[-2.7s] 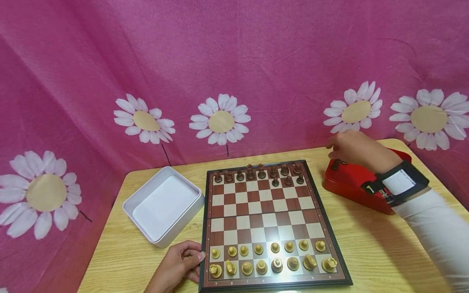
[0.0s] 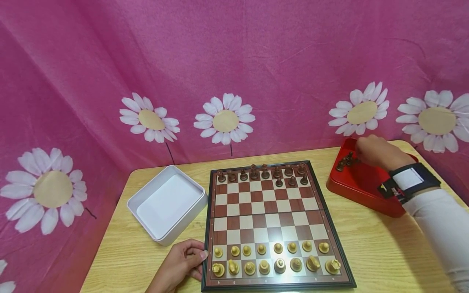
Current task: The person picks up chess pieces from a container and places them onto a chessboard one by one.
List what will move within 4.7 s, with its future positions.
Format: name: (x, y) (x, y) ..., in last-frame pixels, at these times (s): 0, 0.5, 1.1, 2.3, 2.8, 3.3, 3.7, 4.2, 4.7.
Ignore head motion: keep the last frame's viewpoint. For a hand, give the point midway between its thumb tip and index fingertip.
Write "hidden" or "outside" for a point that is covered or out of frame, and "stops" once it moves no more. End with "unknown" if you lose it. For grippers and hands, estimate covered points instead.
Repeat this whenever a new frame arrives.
dark brown chess pawn: (357, 160) (350, 153) (326, 156) (272, 179) (270, 183) stops
right hand: (354, 157) (350, 152) (323, 156) (272, 178) (270, 181) stops

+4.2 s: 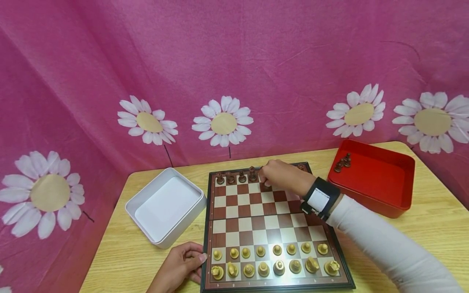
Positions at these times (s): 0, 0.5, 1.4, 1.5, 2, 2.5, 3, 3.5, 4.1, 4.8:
dark brown chess pawn: (347, 164) (347, 164) (347, 164) (347, 164) (347, 164) (347, 164) (347, 166) (348, 166) (348, 165) (351, 155)
right hand: (265, 182) (266, 183) (292, 168) (301, 163) (338, 154) (345, 158) (345, 162) (347, 166) (347, 165) (346, 153)

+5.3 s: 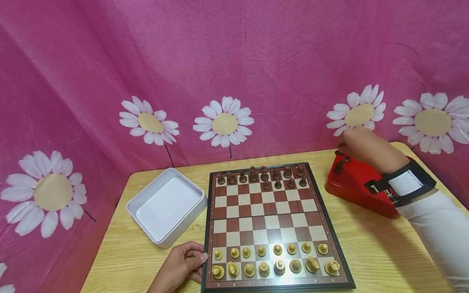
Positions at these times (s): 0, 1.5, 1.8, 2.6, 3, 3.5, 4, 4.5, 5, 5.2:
dark brown chess pawn: (339, 152) (268, 171) (260, 176) (255, 187) stops
right hand: (337, 151) (271, 171) (262, 175) (257, 184) (258, 183) (257, 183) (256, 183) (266, 179) (294, 165) (307, 159)

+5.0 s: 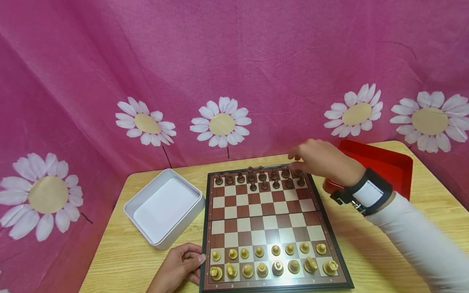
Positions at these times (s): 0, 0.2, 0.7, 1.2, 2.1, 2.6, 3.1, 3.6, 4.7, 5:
dark brown chess pawn: (344, 158) (344, 158) (344, 158) (344, 158) (346, 159) (349, 164) (349, 164) (351, 161) (333, 151) (319, 150)
right hand: (291, 165) (305, 159) (334, 154) (345, 153) (344, 160) (347, 164) (346, 164) (349, 161) (331, 150) (317, 150)

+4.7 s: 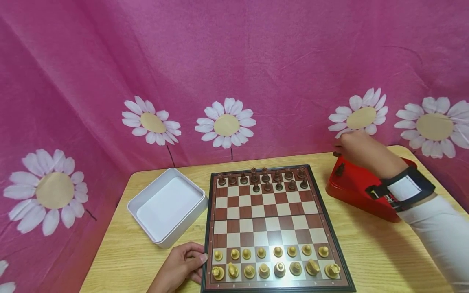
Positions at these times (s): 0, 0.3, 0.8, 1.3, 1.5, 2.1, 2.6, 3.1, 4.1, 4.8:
dark brown chess pawn: (337, 154) (323, 153) (292, 159) (260, 171) (251, 178) (244, 188) stops
right hand: (335, 153) (321, 153) (291, 160) (262, 171) (252, 177) (246, 186) (245, 187) (244, 185) (279, 167) (332, 159)

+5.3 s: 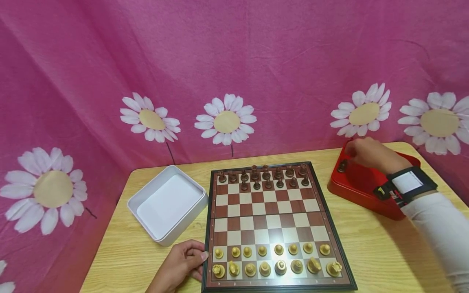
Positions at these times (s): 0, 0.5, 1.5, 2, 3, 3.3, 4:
dark brown chess pawn: (344, 164) (344, 163) (346, 163) (358, 155) (326, 147) (309, 147) (264, 158)
right hand: (345, 160) (342, 163) (344, 160) (352, 152) (323, 145) (309, 146) (265, 156)

